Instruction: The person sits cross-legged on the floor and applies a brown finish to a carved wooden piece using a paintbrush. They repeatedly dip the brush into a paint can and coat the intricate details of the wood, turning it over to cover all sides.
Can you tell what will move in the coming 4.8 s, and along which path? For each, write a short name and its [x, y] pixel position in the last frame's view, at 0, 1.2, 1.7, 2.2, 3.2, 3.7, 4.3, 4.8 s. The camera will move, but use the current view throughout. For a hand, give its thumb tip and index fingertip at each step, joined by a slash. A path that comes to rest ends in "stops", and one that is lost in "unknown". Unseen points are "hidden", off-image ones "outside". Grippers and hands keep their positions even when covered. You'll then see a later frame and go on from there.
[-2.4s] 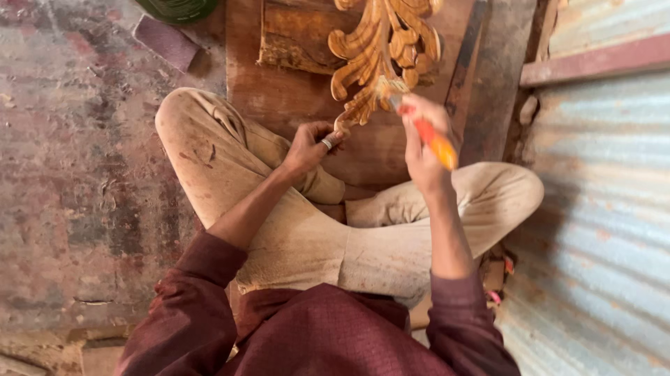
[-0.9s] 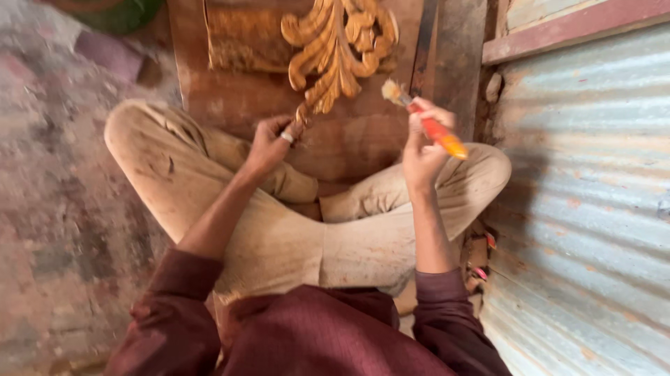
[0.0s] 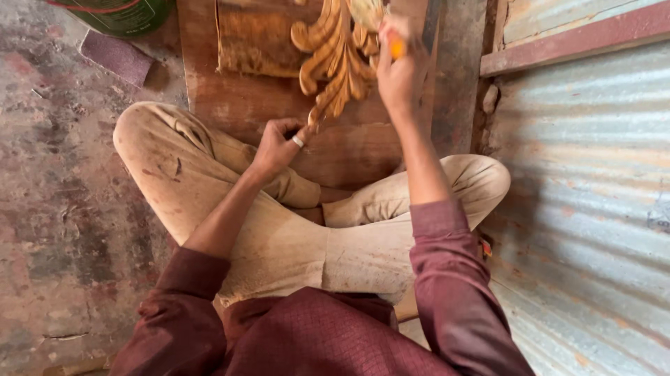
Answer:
carved wooden piece: [337, 50] [328, 34] [322, 33] [307, 56] [355, 48] [333, 46] [342, 45] [340, 26]
paintbrush with red and orange handle: [385, 31] [403, 69] [413, 85] [421, 84] [505, 115] [444, 84] [452, 116] [467, 79]
left hand: [312, 131]/[309, 138] [312, 134]/[310, 142] [283, 126]/[286, 132] [283, 146]/[286, 152] [265, 70]/[267, 56] [250, 86]/[253, 73] [256, 76]/[255, 70] [241, 76]/[247, 68]
right hand: [384, 33]/[384, 24] [394, 65]/[403, 64] [405, 83]/[415, 81] [413, 80]/[422, 80] [500, 102]/[509, 106] [432, 81]/[437, 82] [441, 87]/[449, 91] [458, 70]/[467, 74]

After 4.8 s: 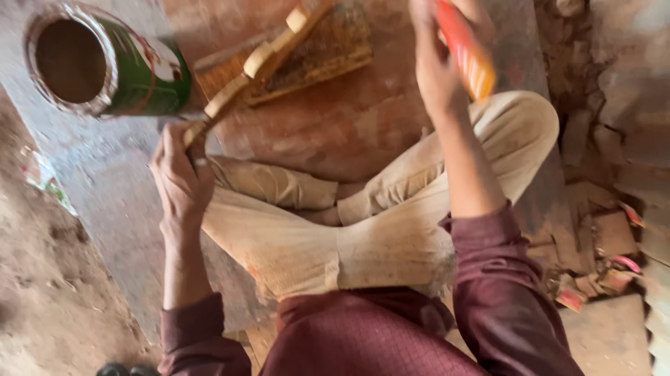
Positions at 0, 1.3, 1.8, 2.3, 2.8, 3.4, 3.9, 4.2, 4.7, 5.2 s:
carved wooden piece: [272, 52] [277, 67] [244, 119] [264, 90] [260, 90] [273, 79] [272, 80] [276, 83] [269, 79] [269, 95]
paintbrush with red and orange handle: [445, 16] [381, 129] [403, 111] [357, 106] [373, 98] [418, 97] [441, 71] [419, 62] [343, 129] [391, 115]
left hand: [199, 142]/[197, 136] [208, 162]/[200, 143] [192, 115]/[177, 124] [240, 57]/[223, 58] [238, 83]/[212, 79] [243, 128]/[219, 86] [242, 119]/[229, 89] [237, 115]/[238, 114] [240, 125]/[227, 114] [230, 137]/[228, 126]
right hand: [425, 12]/[439, 10] [357, 129]/[377, 123] [384, 106]/[394, 100] [341, 106]/[348, 101] [360, 102]/[366, 94] [388, 88]/[400, 82] [428, 63]/[439, 55] [410, 62]/[417, 53] [332, 120]/[336, 119] [366, 111]/[370, 105]

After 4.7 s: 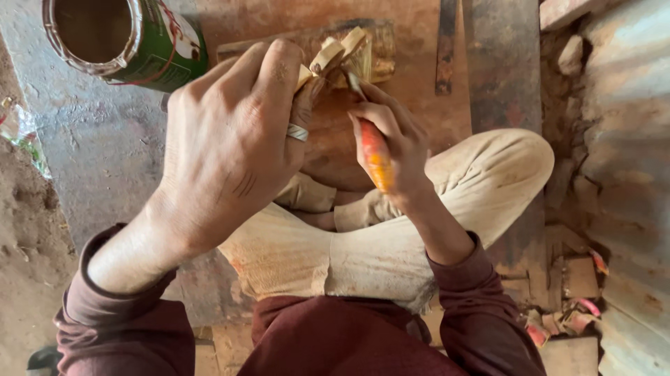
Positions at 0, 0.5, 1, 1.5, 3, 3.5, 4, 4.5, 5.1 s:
carved wooden piece: [333, 57] [320, 74] [261, 107] [281, 108] [278, 109] [275, 107] [272, 109] [228, 98] [287, 107]
paintbrush with red and orange handle: [366, 125] [419, 120] [370, 118] [310, 143] [311, 151] [303, 148] [288, 153] [362, 175] [360, 162]
left hand: [289, 98]/[284, 83] [269, 108]/[271, 96] [169, 123]/[169, 117] [199, 142]/[196, 134] [207, 149]/[201, 139] [210, 146]/[203, 140] [208, 146]/[201, 140] [193, 119]/[183, 113] [205, 143]/[202, 133]
right hand: [357, 114]/[362, 114] [394, 112]/[401, 106] [363, 122]/[371, 118] [304, 144]/[307, 142] [303, 152]/[307, 154] [296, 153]/[300, 152] [287, 154]/[288, 154] [348, 169]/[364, 169] [344, 162]/[361, 158]

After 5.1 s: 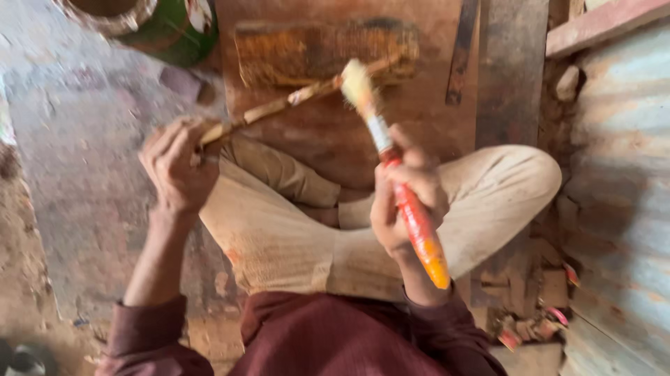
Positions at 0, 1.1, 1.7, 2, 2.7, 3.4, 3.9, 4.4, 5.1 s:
carved wooden piece: [304, 96] [286, 102] [287, 104] [289, 102] [282, 102] [314, 85] [295, 92] [305, 95] [290, 106]
paintbrush with red and orange handle: [396, 169] [307, 157] [269, 156] [343, 141] [345, 128] [303, 168] [270, 179] [272, 189] [252, 198]
left hand: [212, 126]/[211, 116] [219, 145]/[211, 138] [222, 144]/[211, 139] [212, 142]/[209, 138] [199, 134]/[192, 129] [237, 132]/[227, 122] [232, 137]/[227, 119] [244, 139]/[235, 116] [251, 150]/[239, 130]
right hand: [379, 168]/[397, 166] [297, 169]/[296, 180] [271, 167]/[275, 168] [330, 141]/[341, 141] [338, 123]/[348, 124] [290, 174]/[290, 181] [259, 191]/[262, 191] [264, 193]/[264, 194] [246, 193]/[239, 201]

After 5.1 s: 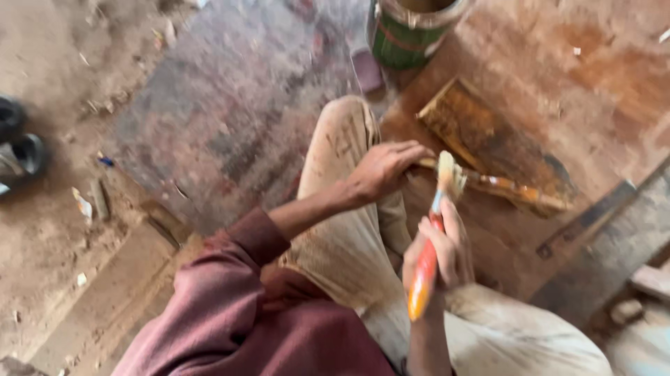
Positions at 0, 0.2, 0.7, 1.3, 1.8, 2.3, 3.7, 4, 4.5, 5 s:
carved wooden piece: [487, 183] [494, 192] [502, 184] [507, 186] [497, 187] [510, 189] [499, 181] [501, 179] [497, 191] [497, 183]
paintbrush with red and orange handle: [433, 230] [439, 239] [461, 248] [504, 252] [525, 280] [486, 241] [468, 241] [466, 240] [479, 260] [464, 223]
left hand: [415, 176]/[428, 160] [420, 175]/[437, 160] [431, 172]/[444, 156] [418, 174]/[441, 157] [422, 173]/[441, 160] [427, 174]/[449, 158] [424, 158]/[438, 150] [420, 157]/[434, 145] [410, 167]/[415, 165] [422, 168]/[428, 158]
right hand: [426, 219]/[424, 223] [431, 213]/[429, 217] [451, 226]/[454, 232] [503, 247]/[513, 255] [513, 267]/[525, 277] [479, 241]/[489, 245] [454, 226]/[457, 234] [454, 226]/[458, 234] [465, 253]/[468, 258] [462, 228]/[467, 229]

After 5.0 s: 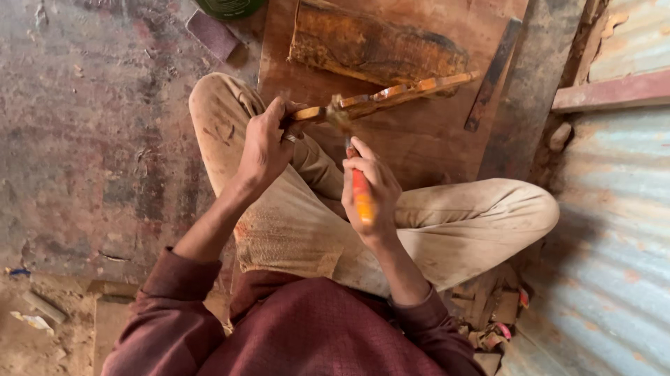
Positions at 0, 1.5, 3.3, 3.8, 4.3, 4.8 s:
carved wooden piece: [372, 101] [381, 100] [337, 108] [365, 117] [366, 101] [365, 88]
paintbrush with red and orange handle: [353, 162] [389, 158] [432, 147] [410, 139] [422, 154] [428, 122]
left hand: [297, 124]/[294, 112] [287, 125]/[290, 112] [453, 32]/[440, 37] [454, 30]/[450, 31] [435, 24]/[418, 22] [406, 3]/[395, 12]
right hand: [354, 167]/[357, 166] [385, 156]/[395, 158] [417, 128]/[422, 138] [405, 119]/[408, 125] [417, 139]/[418, 152] [419, 120]/[427, 124]

